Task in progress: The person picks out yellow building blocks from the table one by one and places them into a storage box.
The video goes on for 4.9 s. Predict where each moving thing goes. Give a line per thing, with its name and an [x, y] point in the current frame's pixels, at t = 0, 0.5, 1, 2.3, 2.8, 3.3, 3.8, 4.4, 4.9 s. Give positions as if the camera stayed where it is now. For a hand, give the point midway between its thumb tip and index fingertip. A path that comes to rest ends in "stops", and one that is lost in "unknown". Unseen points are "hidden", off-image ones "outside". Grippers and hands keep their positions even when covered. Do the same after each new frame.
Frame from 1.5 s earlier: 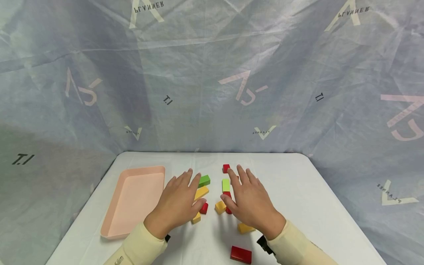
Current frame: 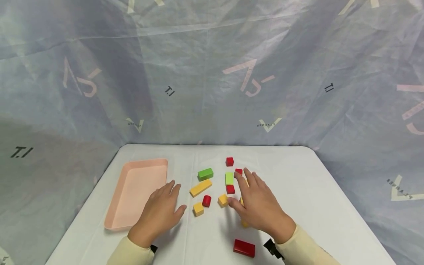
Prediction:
pink plastic tray: [138, 193] [138, 193] [138, 193] [140, 193] [141, 193] [144, 193] [150, 195] [153, 196] [157, 197]
left hand: [181, 196] [161, 194] [144, 196] [112, 207] [112, 210] [115, 209] [119, 209] [123, 209] [126, 209]
right hand: [233, 187] [232, 187] [232, 187] [239, 188] [240, 189] [241, 193] [242, 196] [242, 198] [243, 200]

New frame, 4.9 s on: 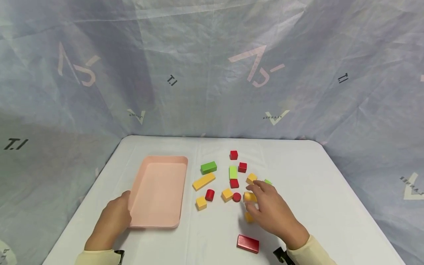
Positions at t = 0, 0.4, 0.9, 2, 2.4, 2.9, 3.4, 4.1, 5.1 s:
left hand: [127, 203] [129, 202] [134, 199] [135, 194] [134, 194] [133, 195] [133, 194] [133, 194] [136, 194]

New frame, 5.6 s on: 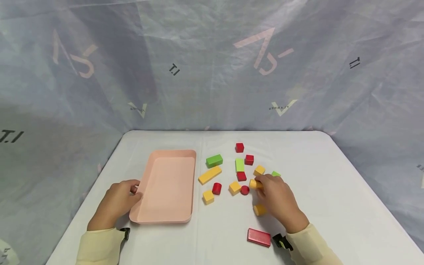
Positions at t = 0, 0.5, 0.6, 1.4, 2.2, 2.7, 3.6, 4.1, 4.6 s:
yellow cylinder block: [256, 184] [253, 184] [253, 184] [242, 184] [234, 182] [231, 182] [216, 183] [212, 185] [205, 185]
right hand: [256, 188] [253, 188] [252, 188] [242, 187] [235, 186] [232, 184] [216, 185] [212, 186] [206, 188]

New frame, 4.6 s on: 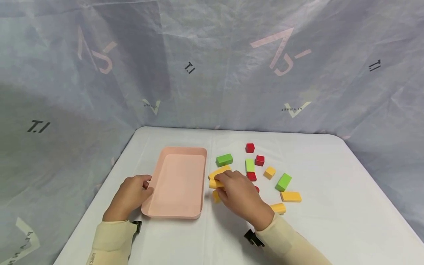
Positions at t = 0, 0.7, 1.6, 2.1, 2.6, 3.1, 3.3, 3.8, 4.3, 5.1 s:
yellow cylinder block: [216, 183] [202, 186] [193, 191] [191, 192] [185, 198] [184, 200] stops
right hand: [217, 186] [202, 188] [194, 193] [192, 195] [186, 200] [186, 203] [187, 204] [187, 205] [187, 204] [188, 201]

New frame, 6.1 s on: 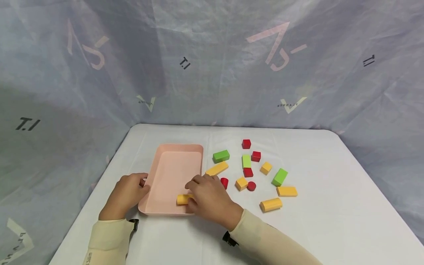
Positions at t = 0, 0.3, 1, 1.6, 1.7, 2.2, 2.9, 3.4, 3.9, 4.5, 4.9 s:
right hand: [189, 194] [194, 190] [196, 189] [204, 182] [205, 182] [210, 180] [214, 180] [213, 183] [212, 186] [212, 191] [213, 192]

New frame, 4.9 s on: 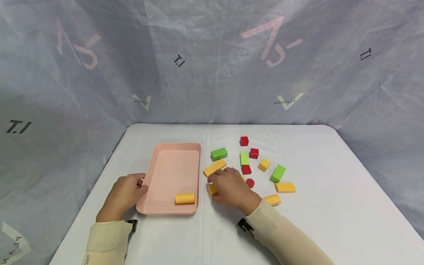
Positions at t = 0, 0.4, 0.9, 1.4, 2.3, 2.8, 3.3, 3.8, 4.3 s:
yellow cube block: [213, 189] [212, 189] [213, 190] [212, 189] [212, 183] [211, 179] [210, 177] [206, 178] [202, 179]
right hand: [211, 191] [211, 191] [212, 191] [212, 191] [212, 185] [210, 181] [208, 180] [206, 180] [201, 182]

